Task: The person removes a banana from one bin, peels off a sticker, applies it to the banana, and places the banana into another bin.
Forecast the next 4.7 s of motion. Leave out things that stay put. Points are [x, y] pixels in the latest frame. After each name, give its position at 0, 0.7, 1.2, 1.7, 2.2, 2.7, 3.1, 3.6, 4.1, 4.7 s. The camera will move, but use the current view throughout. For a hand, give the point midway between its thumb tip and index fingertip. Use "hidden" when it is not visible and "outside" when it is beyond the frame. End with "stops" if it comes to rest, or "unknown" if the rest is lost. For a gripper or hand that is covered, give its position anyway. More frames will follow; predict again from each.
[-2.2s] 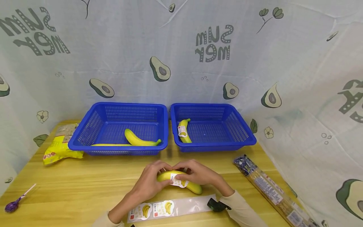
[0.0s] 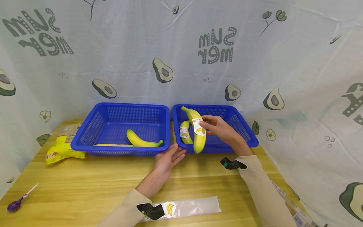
right hand: [205, 122] [204, 117] [205, 118] [205, 120] [207, 124] [207, 126] [207, 128] stops

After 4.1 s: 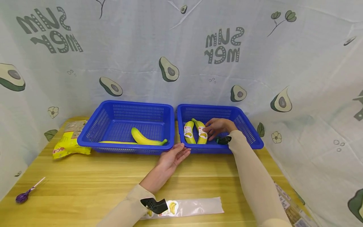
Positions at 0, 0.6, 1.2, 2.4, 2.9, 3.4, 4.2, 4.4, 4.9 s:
left hand: [190, 146] [190, 146] [192, 150] [169, 151] [151, 145] [135, 146] [100, 145] [94, 142] [87, 137]
right hand: [210, 130] [211, 130] [215, 123] [201, 116] [188, 119] [174, 123] [163, 128] [161, 129] [158, 131]

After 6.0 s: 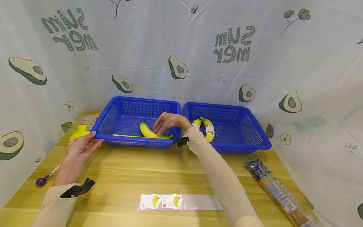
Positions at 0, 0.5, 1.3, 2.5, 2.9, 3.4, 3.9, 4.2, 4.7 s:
yellow banana: [153, 135] [152, 135] [151, 136] [149, 131] [148, 128] [149, 124] [153, 126] [159, 129] [165, 137]
right hand: [160, 134] [163, 137] [162, 136] [158, 132] [159, 128] [160, 123] [166, 126] [171, 129] [180, 138]

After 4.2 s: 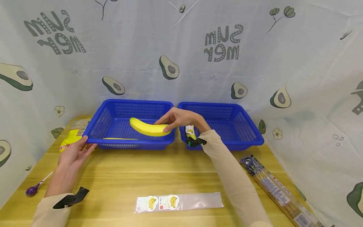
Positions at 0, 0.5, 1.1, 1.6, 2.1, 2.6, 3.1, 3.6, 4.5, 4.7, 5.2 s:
yellow banana: [151, 130] [158, 139] [167, 151] [171, 160] [175, 167] [176, 169] [177, 169] [177, 168] [177, 164] stops
left hand: [90, 135] [90, 136] [90, 136] [91, 135] [91, 135] [95, 135] [112, 144] [132, 154] [159, 180] [163, 189] [166, 200]
right hand: [164, 130] [174, 138] [183, 151] [188, 160] [191, 167] stops

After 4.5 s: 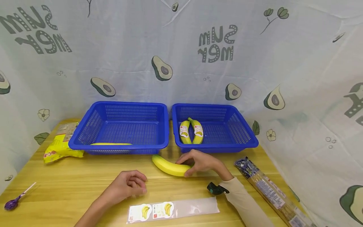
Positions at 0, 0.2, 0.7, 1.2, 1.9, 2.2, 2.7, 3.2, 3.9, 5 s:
sticker backing strip: [174, 209] [174, 209] [174, 210] [176, 202] [176, 202] [176, 202] [177, 199] [178, 197] [181, 193] [182, 183]
white banana-picture sticker: [163, 210] [163, 210] [164, 210] [166, 201] [167, 202] [167, 201] [167, 198] [169, 198] [172, 195] [177, 183]
left hand: [153, 187] [157, 196] [160, 208] [165, 202] [166, 205] [165, 205] [167, 204] [170, 202] [173, 198] [174, 189]
right hand: [186, 172] [187, 172] [187, 172] [188, 172] [189, 173] [189, 173] [188, 172] [186, 172] [178, 182] [176, 186]

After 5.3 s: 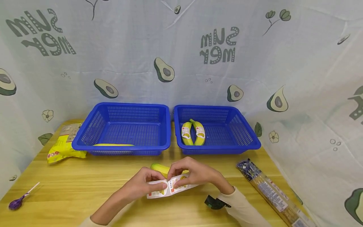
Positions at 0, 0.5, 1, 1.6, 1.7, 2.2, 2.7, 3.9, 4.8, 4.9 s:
yellow banana: [166, 170] [166, 170] [166, 170] [166, 170] [166, 170] [166, 170] [166, 170] [171, 178] stops
sticker backing strip: [184, 184] [184, 185] [184, 185] [184, 189] [185, 196] [187, 205] stops
white banana-picture sticker: [179, 184] [178, 185] [178, 186] [176, 186] [177, 186] [177, 184] [177, 180] stops
left hand: [173, 187] [173, 187] [172, 188] [172, 197] [172, 198] [171, 202] [168, 186] [170, 178] stops
right hand: [177, 186] [180, 183] [181, 183] [183, 182] [183, 182] [183, 179] [181, 175] [180, 173] [179, 177] [179, 177]

